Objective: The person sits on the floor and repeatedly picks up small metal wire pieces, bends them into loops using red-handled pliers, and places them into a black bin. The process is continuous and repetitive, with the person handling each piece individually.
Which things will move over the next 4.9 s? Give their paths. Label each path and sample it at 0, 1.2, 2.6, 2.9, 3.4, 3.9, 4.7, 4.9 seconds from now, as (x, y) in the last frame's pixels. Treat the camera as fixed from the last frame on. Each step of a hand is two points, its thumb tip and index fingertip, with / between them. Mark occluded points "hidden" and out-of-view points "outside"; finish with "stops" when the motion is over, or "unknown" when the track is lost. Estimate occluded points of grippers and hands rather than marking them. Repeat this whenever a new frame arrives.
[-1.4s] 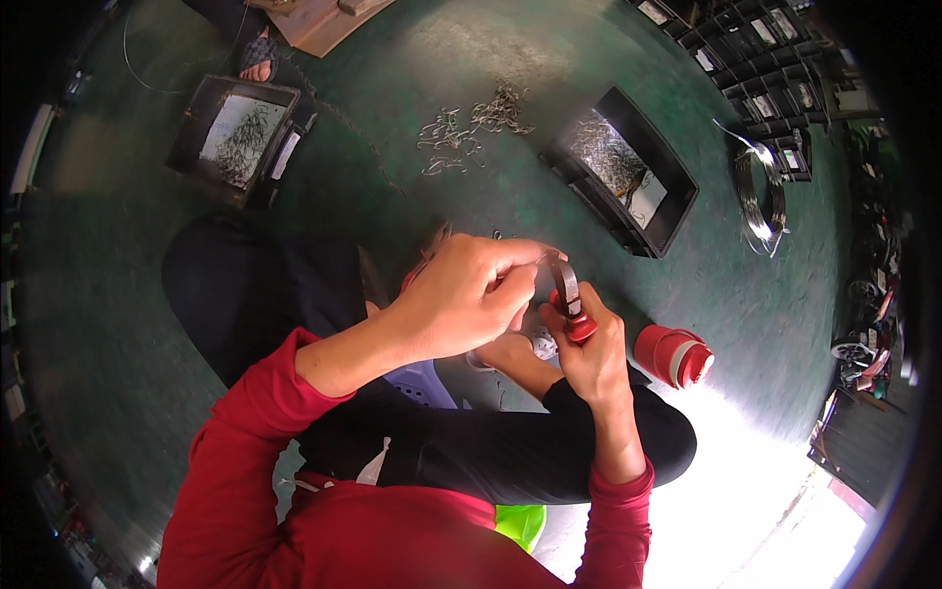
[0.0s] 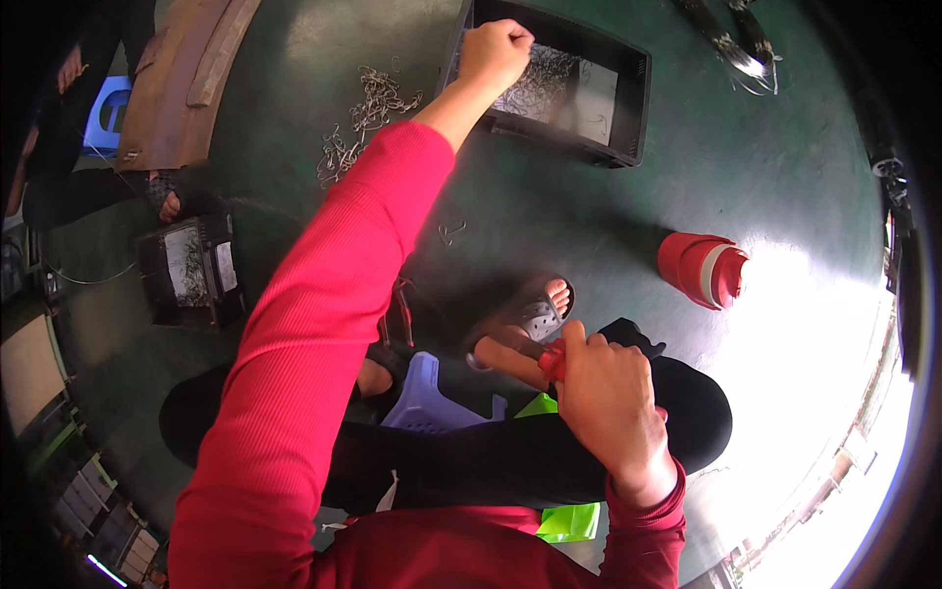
red-handled cutting pliers: (551, 359) (551, 309) (438, 360) (469, 356) (482, 356) (479, 355) (427, 383) (414, 397)
small bent wire hook: hidden (412, 217) (349, 340) (361, 352) (374, 358) (376, 355) (309, 283) (311, 292)
left hand: (532, 43)/(525, 43) (381, 236)/(405, 216) (323, 349)/(358, 336) (335, 362)/(376, 346) (348, 363)/(383, 350) (357, 363)/(378, 348) (307, 303)/(321, 275) (313, 313)/(318, 286)
right hand: (565, 376)/(581, 353) (528, 346)/(549, 326) (418, 399)/(442, 359) (445, 398)/(452, 357) (448, 395)/(460, 355) (447, 354)/(465, 350) (403, 428)/(398, 401) (395, 438)/(386, 414)

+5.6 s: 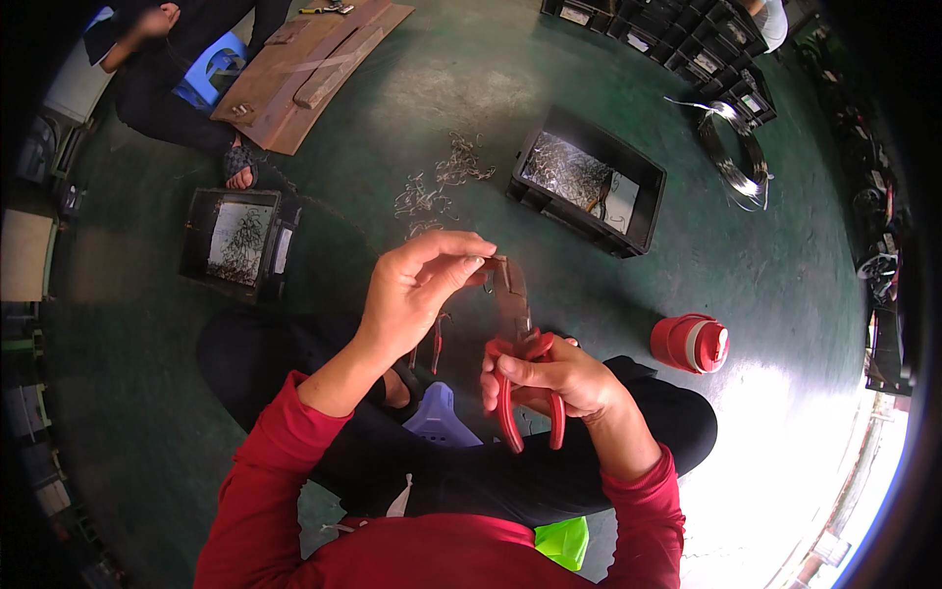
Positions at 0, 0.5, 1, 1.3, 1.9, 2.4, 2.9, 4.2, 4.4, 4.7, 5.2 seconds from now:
red-handled cutting pliers: (520, 336) (535, 325) (540, 325) (541, 325) (540, 322) (558, 308) (588, 358) (597, 314) (568, 321) (545, 329) (536, 332)
small bent wire hook: (493, 259) (495, 270) (500, 279) (504, 277) (504, 281) hidden hidden hidden hidden hidden hidden
small bent wire hook: hidden hidden hidden hidden hidden hidden hidden (543, 222) (530, 256) (492, 267) (496, 279)
left hand: (469, 256)/(486, 243) (474, 280)/(497, 269) (480, 291)/(508, 275) (483, 296)/(508, 277) (488, 300)/(510, 274) (496, 286)/(507, 257) (580, 164)/(564, 147) (533, 220)/(539, 222) (519, 252)/(527, 255) (486, 266)/(496, 267) (488, 280)/(504, 281)
right hand: (501, 359)/(483, 363) (510, 349)/(518, 345) (512, 349)/(526, 331) (512, 338)/(526, 327) (517, 322)/(530, 318) (542, 335)/(551, 316) (599, 369)/(606, 357) (586, 330)/(596, 324) (552, 349)/(558, 339) (529, 361)/(540, 348) (519, 363)/(533, 354)

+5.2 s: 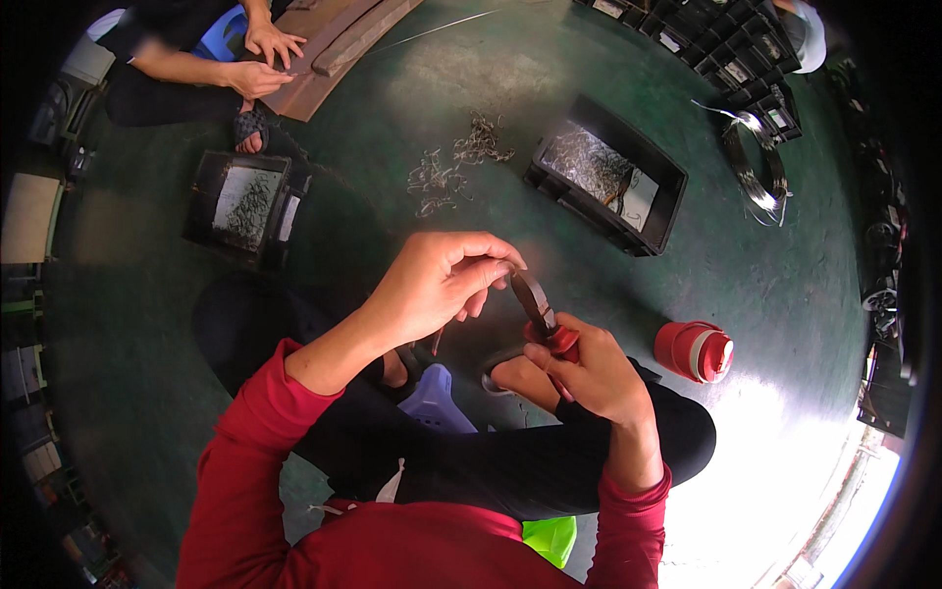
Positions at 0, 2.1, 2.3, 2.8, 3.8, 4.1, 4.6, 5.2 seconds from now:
red-handled cutting pliers: (546, 325) (573, 318) (572, 313) (566, 338) (564, 359) stops
dark pliers with worn red handles: (436, 339) (436, 339) (436, 339) (436, 339) (436, 339) (436, 339) (429, 311) (411, 308)
small bent wire hook: (511, 267) (486, 238) (491, 236) (484, 245) (434, 157) hidden hidden hidden
bunch of wire hooks: (437, 183) (437, 183) (437, 183) (437, 183) (437, 183) (461, 194) (476, 208) (476, 208)
left hand: (503, 267)/(519, 269) (483, 242)/(493, 250) (484, 239)/(497, 247) (486, 244)/(501, 245) (439, 170)/(435, 156) (465, 240)/(470, 211) (440, 297)/(435, 266) (426, 270)/(423, 255)
right hand: (526, 355)/(540, 347) (553, 340)/(562, 327) (554, 337)/(563, 322) (560, 354)/(573, 333) (575, 373)/(583, 353) (571, 363)/(578, 350) (569, 371)/(576, 348) (574, 374)/(580, 350)

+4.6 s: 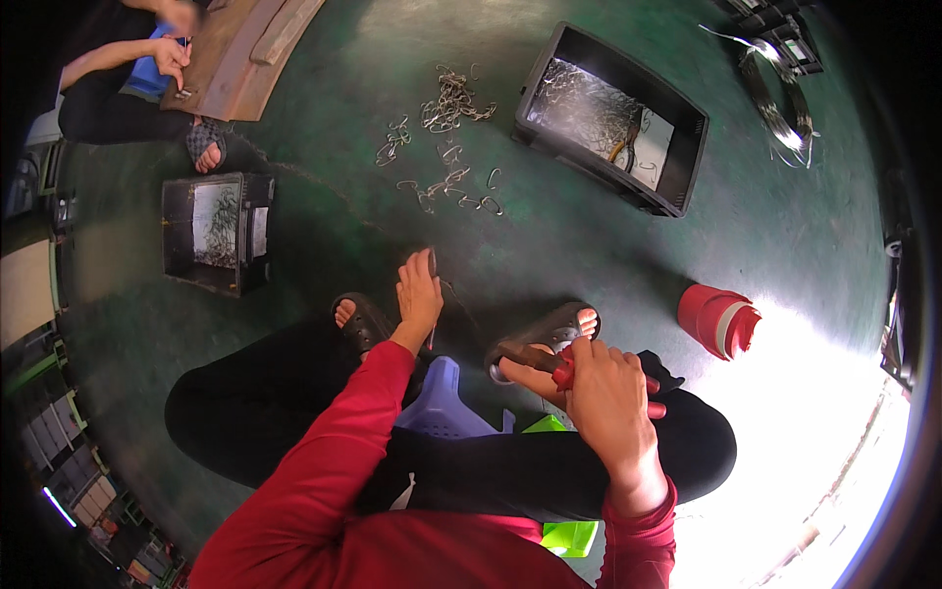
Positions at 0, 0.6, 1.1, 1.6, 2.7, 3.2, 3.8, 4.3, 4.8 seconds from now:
red-handled cutting pliers: (561, 370) (565, 370) (563, 368) (579, 350) (526, 386) (530, 380) (530, 380) (549, 372) (548, 363)
dark pliers with worn red handles: (428, 294) (410, 292) stops
small bent wire hook: (409, 187) (409, 187) (406, 185) (467, 125) (446, 366) (454, 363) (460, 367) (475, 355) (473, 352)
left hand: (437, 281)/(426, 249) (417, 254)/(411, 238) (405, 186)/(403, 181) (457, 136)/(461, 126) (425, 362)/(469, 348) (434, 358)/(475, 349) (442, 360)/(486, 351) (454, 368)/(499, 346) (450, 369)/(488, 340)
right hand: (575, 382)/(582, 359) (581, 386)/(587, 361) (576, 384)/(585, 358) (577, 373)/(592, 338) (493, 424)/(507, 399) (501, 417)/(516, 390) (503, 421)/(523, 401) (506, 404)/(532, 380) (508, 376)/(531, 361)

